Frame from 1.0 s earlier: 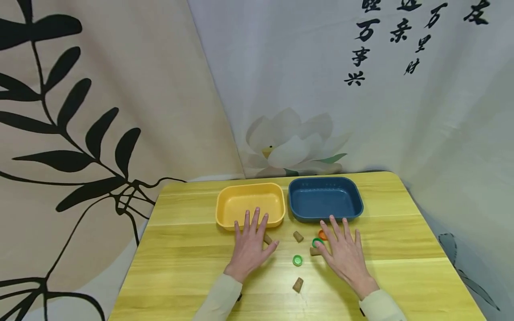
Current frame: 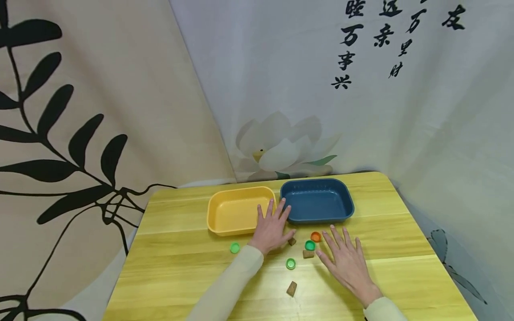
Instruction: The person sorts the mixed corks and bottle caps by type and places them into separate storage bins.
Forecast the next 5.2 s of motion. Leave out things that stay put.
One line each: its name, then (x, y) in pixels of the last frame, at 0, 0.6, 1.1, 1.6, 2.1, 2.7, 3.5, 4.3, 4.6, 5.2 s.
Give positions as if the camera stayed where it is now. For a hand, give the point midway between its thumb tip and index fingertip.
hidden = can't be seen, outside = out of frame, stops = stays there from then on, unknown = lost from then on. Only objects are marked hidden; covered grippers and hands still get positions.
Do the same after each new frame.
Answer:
orange bottle cap: (316, 237) (316, 237) (316, 236) (324, 239) (322, 213) (312, 204) stops
right hand: (316, 241) (313, 239) (311, 233) (316, 236) (314, 212) (305, 203) (303, 214) (307, 247) stops

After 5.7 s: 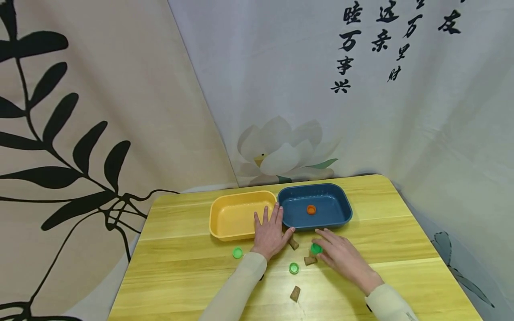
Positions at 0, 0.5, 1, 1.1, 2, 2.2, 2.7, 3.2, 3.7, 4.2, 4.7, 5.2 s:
dark green bottle cap: (316, 248) (319, 230) (322, 212) stops
right hand: (311, 248) (313, 231) (317, 213) (317, 211) (316, 211) (314, 217) (308, 235) (302, 244) (294, 258) (289, 269) (288, 271) (291, 267)

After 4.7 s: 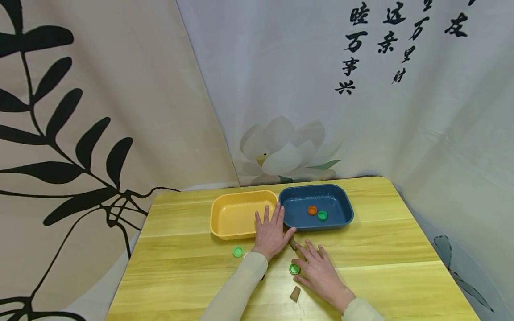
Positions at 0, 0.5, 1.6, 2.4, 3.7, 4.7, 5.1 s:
light green bottle cap: (295, 269) (297, 265) (312, 229) (310, 213) (309, 218) stops
right hand: (289, 271) (292, 267) (307, 230) (305, 215) (314, 217) (311, 227) (309, 229)

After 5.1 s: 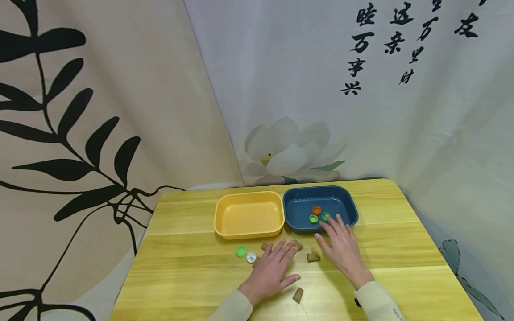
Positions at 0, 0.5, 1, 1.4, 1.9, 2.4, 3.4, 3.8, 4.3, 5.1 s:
brown cork: (298, 295) (298, 295) (296, 296) (284, 291) (266, 276) (258, 234) (268, 222) stops
left hand: (293, 260) (300, 290) (295, 298) (284, 291) (267, 275) (257, 233) (264, 211) (259, 216) (255, 239) (257, 264)
right hand: (313, 230) (312, 230) (306, 230) (290, 228) (276, 223) unknown

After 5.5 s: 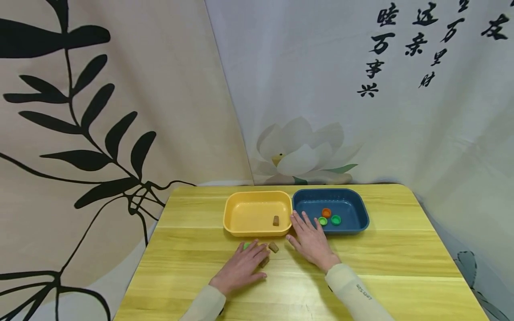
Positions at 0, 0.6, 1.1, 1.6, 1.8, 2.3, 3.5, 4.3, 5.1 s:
brown cork: (264, 261) (265, 261) (264, 263) (265, 264) (265, 260) (264, 242) (273, 217) (280, 226) (280, 226)
left hand: (263, 263) (262, 261) (262, 263) (261, 263) (261, 259) (261, 242) (270, 216) (270, 214) (275, 224)

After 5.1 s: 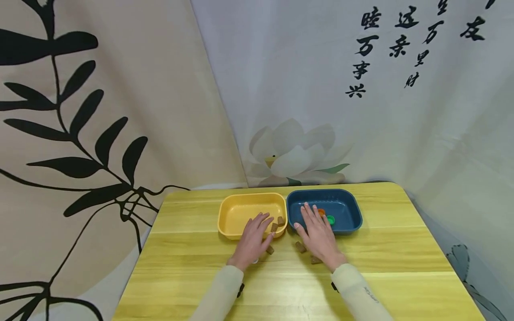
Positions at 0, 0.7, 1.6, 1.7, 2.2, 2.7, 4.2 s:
brown cork: (316, 260) (316, 260) (315, 261) (315, 261) (315, 262) (314, 260) (268, 240)
left hand: (269, 225) (299, 249) (317, 261) (316, 261) (309, 263) (308, 258) (266, 239)
right hand: (293, 215) (315, 219) (325, 220) unknown

